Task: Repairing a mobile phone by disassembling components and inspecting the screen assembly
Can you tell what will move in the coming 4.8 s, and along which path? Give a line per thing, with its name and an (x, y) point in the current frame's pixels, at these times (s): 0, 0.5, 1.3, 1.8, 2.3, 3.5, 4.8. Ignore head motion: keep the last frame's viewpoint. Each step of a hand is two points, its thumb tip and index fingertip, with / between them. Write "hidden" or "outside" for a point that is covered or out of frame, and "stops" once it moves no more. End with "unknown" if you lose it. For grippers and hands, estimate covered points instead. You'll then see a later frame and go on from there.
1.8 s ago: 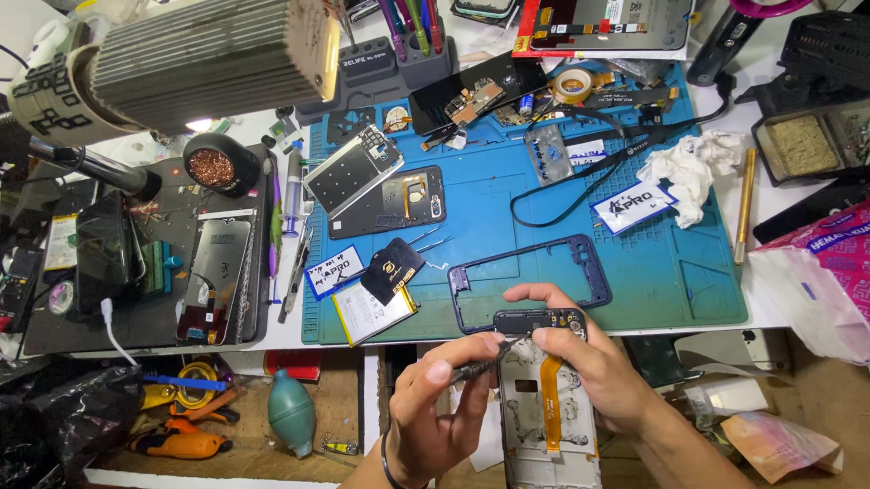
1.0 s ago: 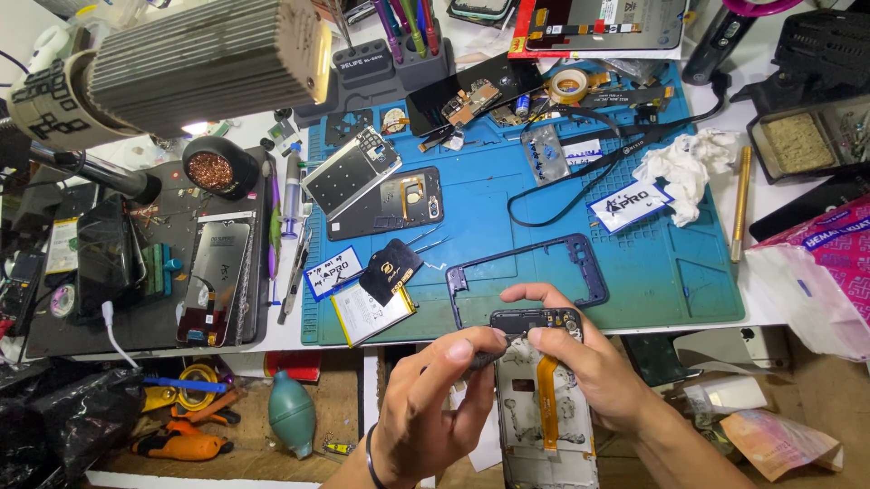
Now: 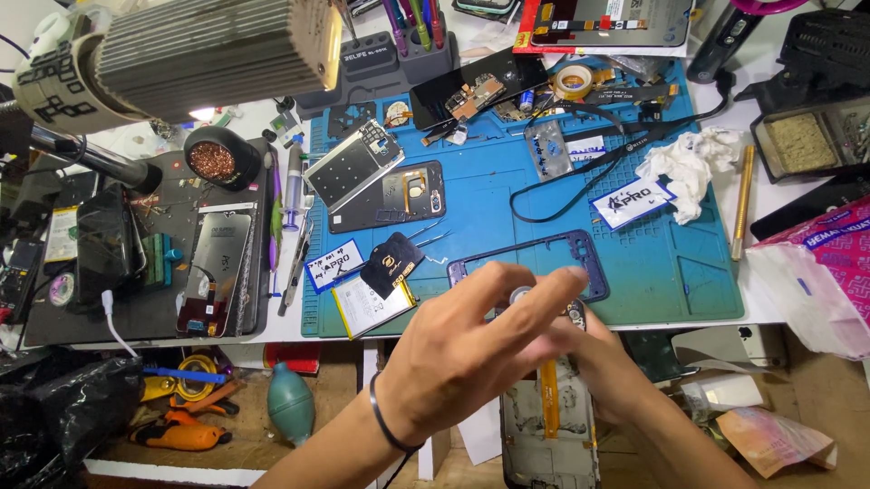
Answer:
left hand: (564, 334)/(570, 279) (562, 300)/(563, 271) (573, 302)/(568, 280) (557, 325)/(592, 302) (552, 359)/(581, 308) (572, 326)/(548, 290) (545, 351)/(557, 303)
right hand: (531, 325)/(557, 306) (538, 300)/(519, 284) (543, 298)/(543, 308) (544, 308)/(541, 272) (547, 308)/(530, 280) (543, 298)/(539, 266) (543, 311)/(524, 299)

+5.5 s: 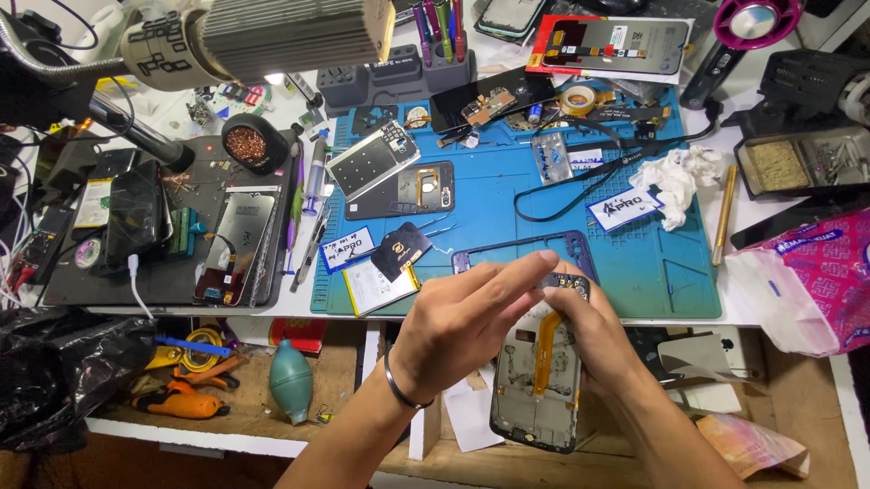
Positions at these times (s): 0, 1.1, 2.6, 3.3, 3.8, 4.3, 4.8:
open phone chassis with orange flex cable: (540, 361) (535, 363) (535, 366) (538, 364) (526, 382) stops
grey precision screwdriver: hidden hidden (527, 300) (406, 296) (457, 314) (461, 310) (455, 305)
left hand: (535, 294)/(545, 261) (541, 298)/(556, 271) (544, 309)/(533, 270) (420, 310)/(421, 261) (501, 321)/(487, 294) (513, 326)/(491, 296) (505, 323)/(484, 284)
right hand: (547, 288)/(533, 262) (543, 293)/(518, 272) (540, 294)/(549, 298) (543, 302)/(553, 311) (534, 329)/(545, 336) stops

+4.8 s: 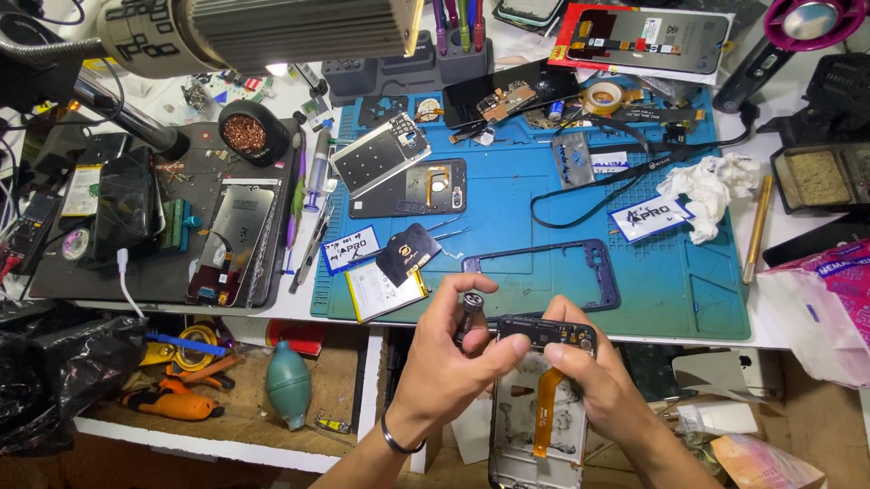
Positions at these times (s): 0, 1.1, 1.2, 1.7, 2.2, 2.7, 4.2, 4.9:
open phone chassis with orange flex cable: (541, 405) (548, 381) (546, 380) (547, 378) (541, 392) (537, 396) (548, 397) (545, 374)
grey precision screwdriver: (465, 318) (302, 208) (307, 207) (329, 200) (335, 210) hidden hidden (349, 196)
left hand: (519, 340)/(496, 296) (280, 207)/(261, 202) (284, 204)/(270, 193) (323, 201)/(293, 184) (335, 208)/(297, 183) (505, 365)/(507, 346) (558, 337)/(560, 311) (356, 199)/(332, 166)
right hand: (550, 345)/(556, 351) (548, 322)/(531, 310) (546, 320)/(531, 317) (547, 320)/(535, 316) (540, 335)/(530, 328) (537, 332)/(534, 336) (543, 310)/(540, 296) (550, 318)/(531, 309)

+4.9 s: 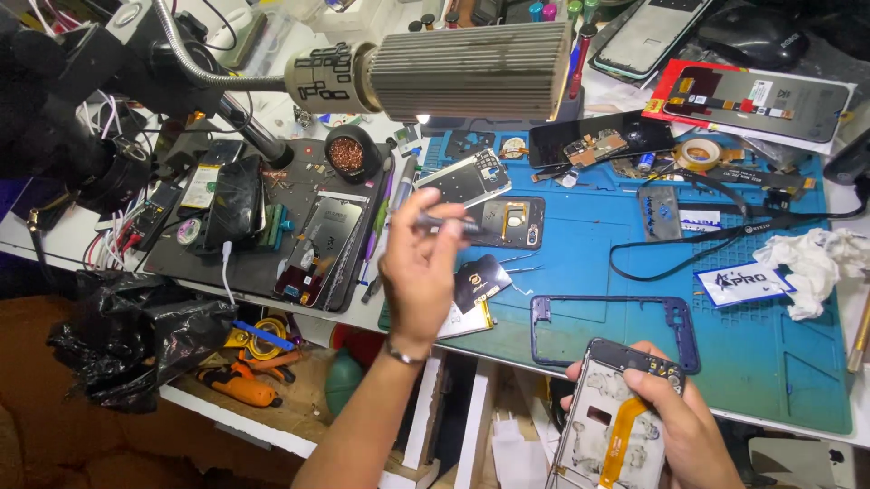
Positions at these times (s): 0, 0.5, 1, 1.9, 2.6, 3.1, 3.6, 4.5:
grey precision screwdriver: (446, 223) (437, 203) (466, 230) (471, 225) (558, 411) (552, 397) stops
left hand: (451, 226)/(436, 194) (435, 203)/(426, 177) (489, 222)/(484, 192) (469, 224)/(451, 193) (537, 406)/(506, 370) (526, 394)/(490, 358) (531, 390)/(496, 355) (530, 408)/(488, 384)
right hand: (627, 370)/(605, 358) (635, 374)/(611, 345) (630, 374)/(605, 346) (622, 372)/(605, 337) (601, 369)/(593, 337) (655, 383)/(685, 298) (655, 385)/(600, 372) (616, 373)/(602, 391)

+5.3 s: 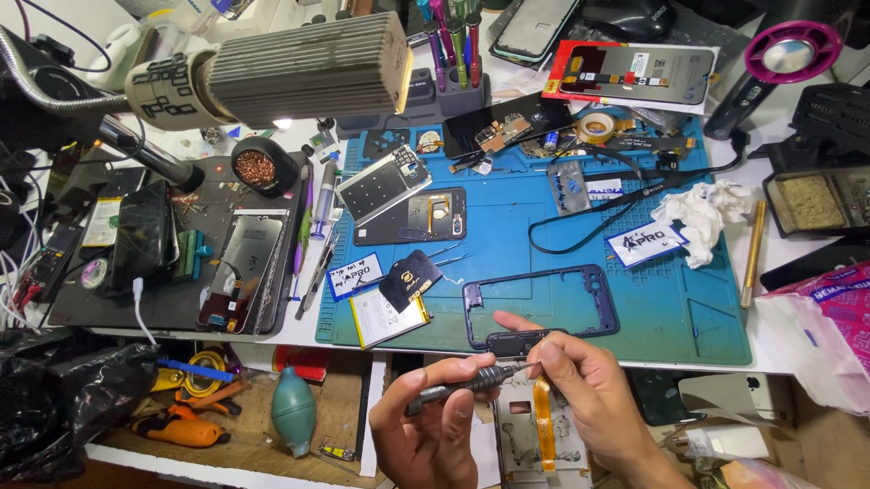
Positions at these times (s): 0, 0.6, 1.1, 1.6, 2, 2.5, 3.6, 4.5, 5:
grey precision screwdriver: (472, 382) (468, 381) (472, 392) (477, 390) (482, 388) (440, 375) (456, 365) (515, 341) (509, 336)
left hand: (460, 399)/(421, 377) (454, 395)/(414, 374) (450, 420)/(422, 409) (460, 413)/(436, 403) (463, 415)/(437, 404) (432, 401)/(398, 389) (480, 371)/(464, 351) (552, 332)/(550, 290) (564, 355)/(555, 291)
right hand: (540, 343)/(534, 385) (536, 349)/(528, 385) (538, 341)/(533, 381) (535, 343)/(530, 382) (534, 345)/(527, 382) (531, 357)/(502, 351) (527, 360)/(542, 279) (531, 340)/(555, 275) (542, 350)/(551, 276)

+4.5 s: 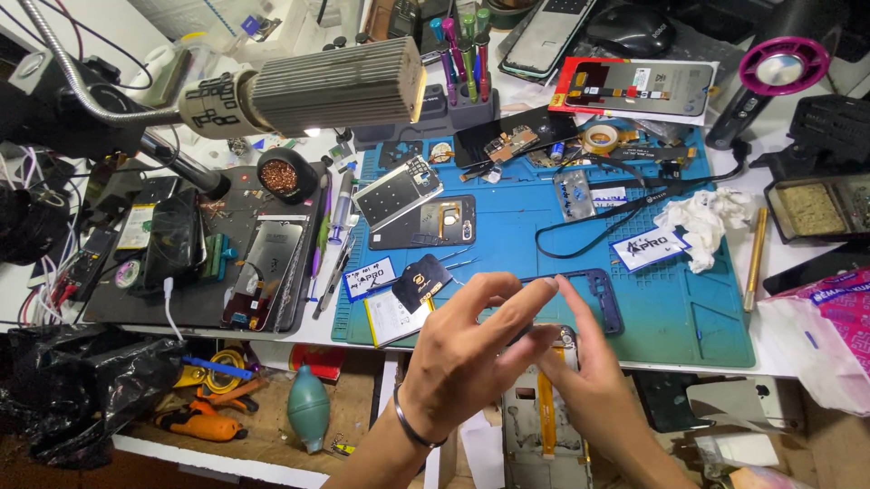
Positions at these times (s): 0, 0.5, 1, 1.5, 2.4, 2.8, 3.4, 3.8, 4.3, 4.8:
open phone chassis with orange flex cable: (541, 413) (543, 411) (542, 400) (543, 405) (543, 409) (542, 407) (543, 407) (546, 407) (576, 372) (581, 373)
grey precision screwdriver: (518, 333) (512, 328) hidden hidden (515, 326) (517, 312) (520, 319) (527, 323) (527, 282) (528, 250)
left hand: (553, 326)/(549, 285) (564, 346)/(554, 287) (544, 294)/(531, 281) (541, 311)/(537, 290) (525, 322)/(531, 294) (547, 331)/(529, 285) (537, 337)/(517, 284) (537, 328)/(531, 297) (500, 222)/(541, 149) (527, 321)/(534, 316)
right hand: (534, 337)/(559, 278) (546, 349)/(555, 279) (545, 339)/(566, 271) (543, 340)/(566, 274) (548, 343)/(567, 270) (542, 333)/(569, 271) (551, 341)/(582, 269) (551, 340)/(586, 265) (600, 312)/(659, 249) (609, 314)/(670, 254)

